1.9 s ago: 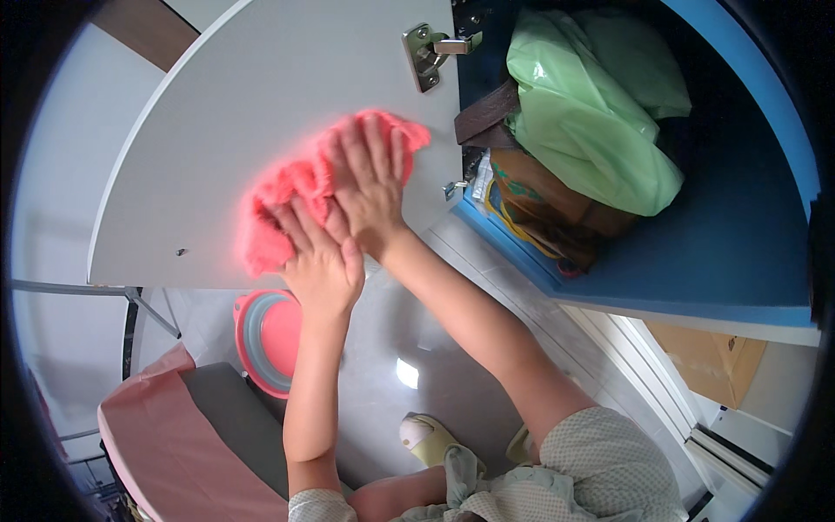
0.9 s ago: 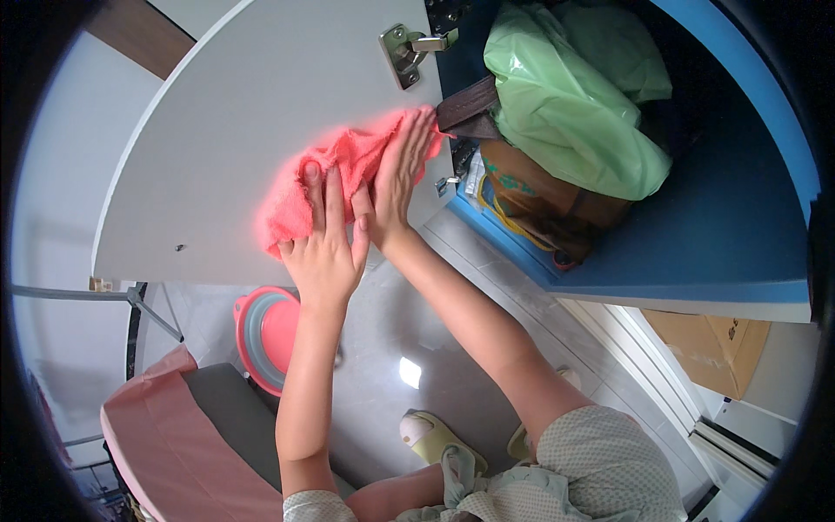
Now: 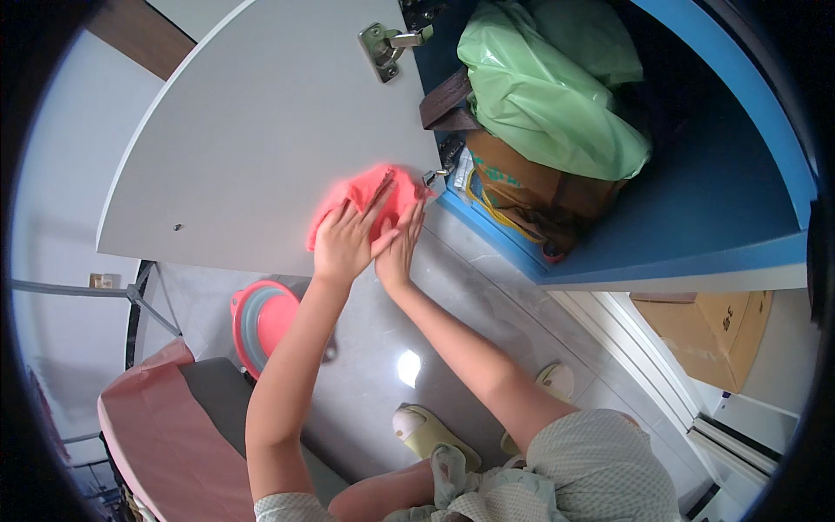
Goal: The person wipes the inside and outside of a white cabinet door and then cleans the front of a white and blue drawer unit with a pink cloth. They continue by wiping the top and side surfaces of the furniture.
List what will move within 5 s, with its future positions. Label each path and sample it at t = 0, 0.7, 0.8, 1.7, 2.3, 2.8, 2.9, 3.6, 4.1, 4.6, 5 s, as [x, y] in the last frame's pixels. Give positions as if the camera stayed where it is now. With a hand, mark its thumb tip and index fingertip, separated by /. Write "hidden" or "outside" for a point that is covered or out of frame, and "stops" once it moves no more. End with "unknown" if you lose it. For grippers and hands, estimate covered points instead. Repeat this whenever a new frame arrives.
pink cleaning cloth: [372, 202] [375, 205] [376, 205] [379, 181] [377, 193] [358, 198] [346, 198] [393, 208] [392, 208] [379, 209] [389, 208]
left hand: [395, 232]/[381, 187] [385, 230]/[381, 183] [384, 229]/[381, 182] [366, 212]/[389, 177] [373, 225]/[389, 191] [335, 248]/[339, 213] [332, 251]/[329, 218] [374, 246]/[383, 214] [368, 249]/[381, 218] [366, 247]/[370, 215] [379, 239]/[390, 207]
right hand: [383, 218]/[419, 190] [412, 229]/[419, 215] [413, 230]/[420, 215] [391, 180]/[425, 165] [392, 197]/[412, 183] [358, 195]/[395, 166] [341, 197]/[376, 159] [404, 193]/[435, 182] [404, 198]/[435, 179] [387, 205]/[420, 184] [417, 193]/[429, 187]

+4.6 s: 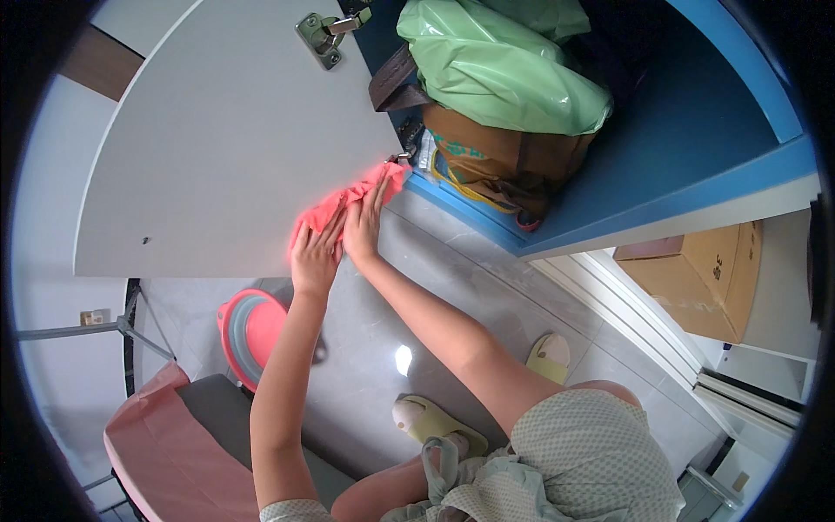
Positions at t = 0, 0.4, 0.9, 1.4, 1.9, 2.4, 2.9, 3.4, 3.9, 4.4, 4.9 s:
pink cleaning cloth: [347, 202] [357, 201] [367, 204] [339, 251] [333, 264] [374, 211] [350, 233] [364, 230] [345, 264] [317, 286] [316, 282]
left hand: [339, 243]/[338, 210] [351, 233]/[358, 199] [352, 236]/[369, 207] [321, 281]/[335, 254] [313, 294]/[325, 268] [350, 245]/[365, 219] [332, 270]/[345, 242] [340, 257]/[350, 234] [317, 296]/[329, 274] [321, 317]/[312, 285] [315, 291]/[309, 272]
right hand: [353, 197]/[384, 172] [384, 181]/[396, 174] [396, 187]/[376, 183] [360, 224]/[337, 217] [348, 237]/[329, 230] [390, 188]/[384, 181] [348, 228]/[372, 203] [382, 202]/[365, 200] [359, 240]/[338, 238] [338, 251]/[318, 254] [329, 244]/[307, 256]

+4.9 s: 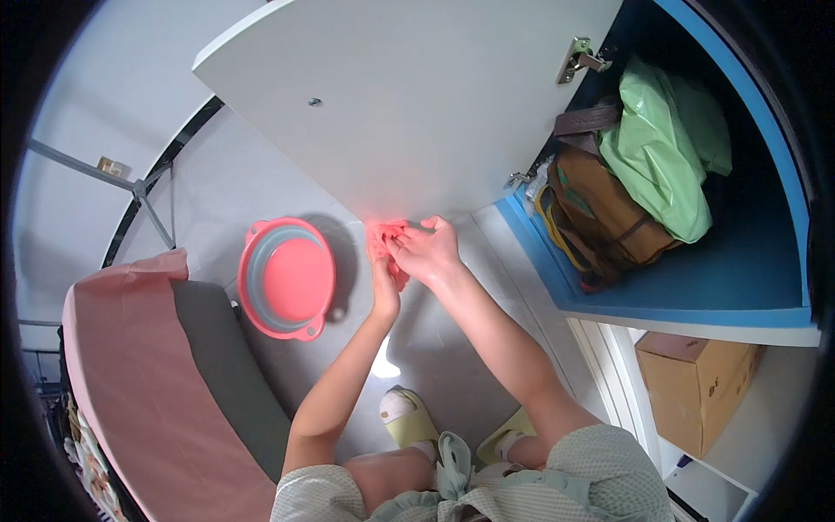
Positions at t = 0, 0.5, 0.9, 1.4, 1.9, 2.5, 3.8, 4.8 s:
pink cleaning cloth: [386, 245] [346, 213] [277, 130] [345, 10] outside [546, 33] [514, 98] [502, 166]
left hand: [382, 253]/[380, 233] [332, 230]/[343, 192] [230, 175]/[241, 100] [342, 27]/outside [575, 16]/outside [568, 83]/[585, 33] [492, 138]/[524, 93] [480, 188]/[512, 167]
right hand: [423, 218]/[391, 217] [402, 208]/[360, 182] [326, 224]/[318, 129] [365, 138]/[358, 55] [590, 79]/[561, 30] [581, 118]/[557, 80] [530, 151]/[552, 110] [493, 194]/[515, 176]

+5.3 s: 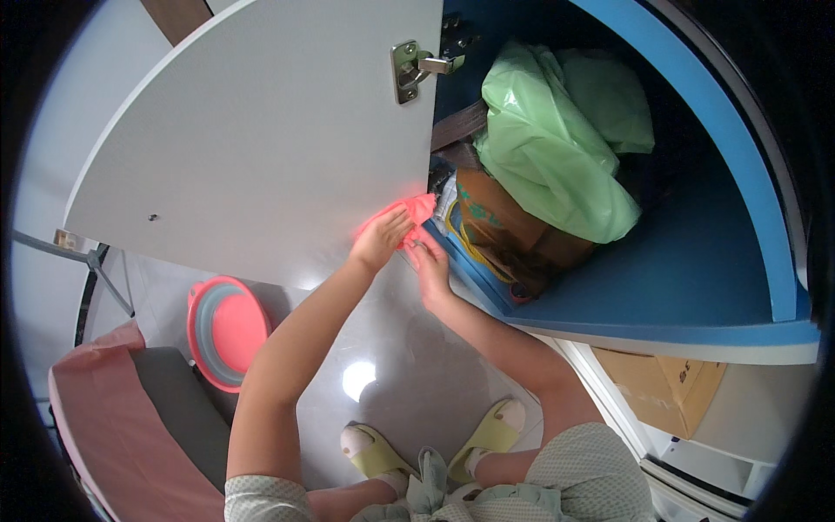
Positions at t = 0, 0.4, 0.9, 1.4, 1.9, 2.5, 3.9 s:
pink cleaning cloth: [407, 215] [423, 275] [431, 242] [426, 236] [448, 258] [502, 308] [435, 238]
left hand: [390, 244]/[406, 221] [410, 275]/[408, 259] [423, 248]/[419, 240] [403, 250]/[426, 236] [425, 267]/[454, 261] [478, 316]/[502, 306] [418, 245]/[443, 235]
right hand: [410, 244]/[413, 223] [424, 273]/[422, 261] [435, 251]/[443, 226] [422, 249]/[424, 232] [447, 271]/[447, 257] [493, 328]/[496, 308] [434, 258]/[430, 237]

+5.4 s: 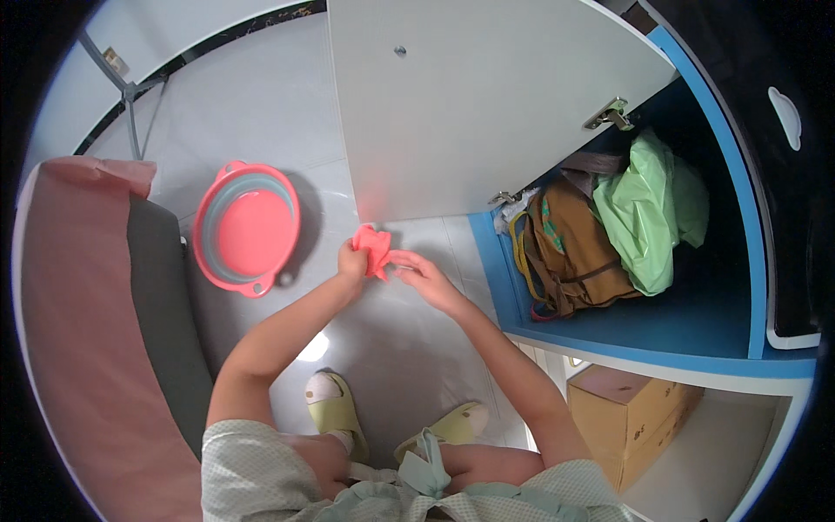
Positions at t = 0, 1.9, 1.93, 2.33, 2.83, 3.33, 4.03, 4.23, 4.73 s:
pink cleaning cloth: [372, 249] [552, 371] [562, 378] [607, 368] hidden hidden hidden hidden hidden
white cabinet door: [476, 98] [600, 213] [603, 211] [619, 217] [718, 226] stops
left hand: [369, 248]/[369, 237] [526, 384]/[577, 365] [537, 390]/[589, 372] [590, 355]/[649, 346] unknown
right hand: [400, 271]/[390, 254] [580, 399]/[649, 365] [591, 408]/[658, 373] [605, 399]/[653, 387] unknown

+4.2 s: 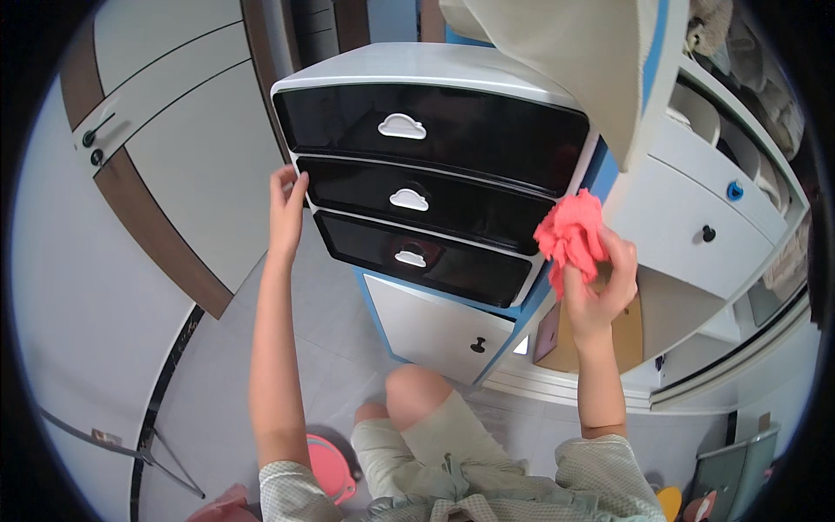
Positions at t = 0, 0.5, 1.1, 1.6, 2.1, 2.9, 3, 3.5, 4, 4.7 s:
pink cleaning cloth: [571, 238] [543, 224] [525, 222] [538, 213] [536, 150] [399, 113] [384, 113] [302, 139] [323, 169] [429, 178]
left hand: [303, 172]/[296, 167] [307, 174]/[303, 174] [301, 179]/[297, 194] [282, 212]/[279, 226] [239, 157]/[247, 153] [255, 148]/[252, 167] [254, 149]/[251, 168] [250, 150]/[260, 171] [265, 157]/[263, 170] [267, 159]/[253, 160]
right hand: [574, 255]/[594, 230] [549, 242]/[556, 217] [527, 230]/[545, 205] [549, 224]/[564, 197] [519, 169]/[546, 126] [411, 129]/[402, 107] [396, 130]/[386, 110] [285, 155]/[272, 137] [314, 190]/[299, 177] [425, 196]/[413, 175]

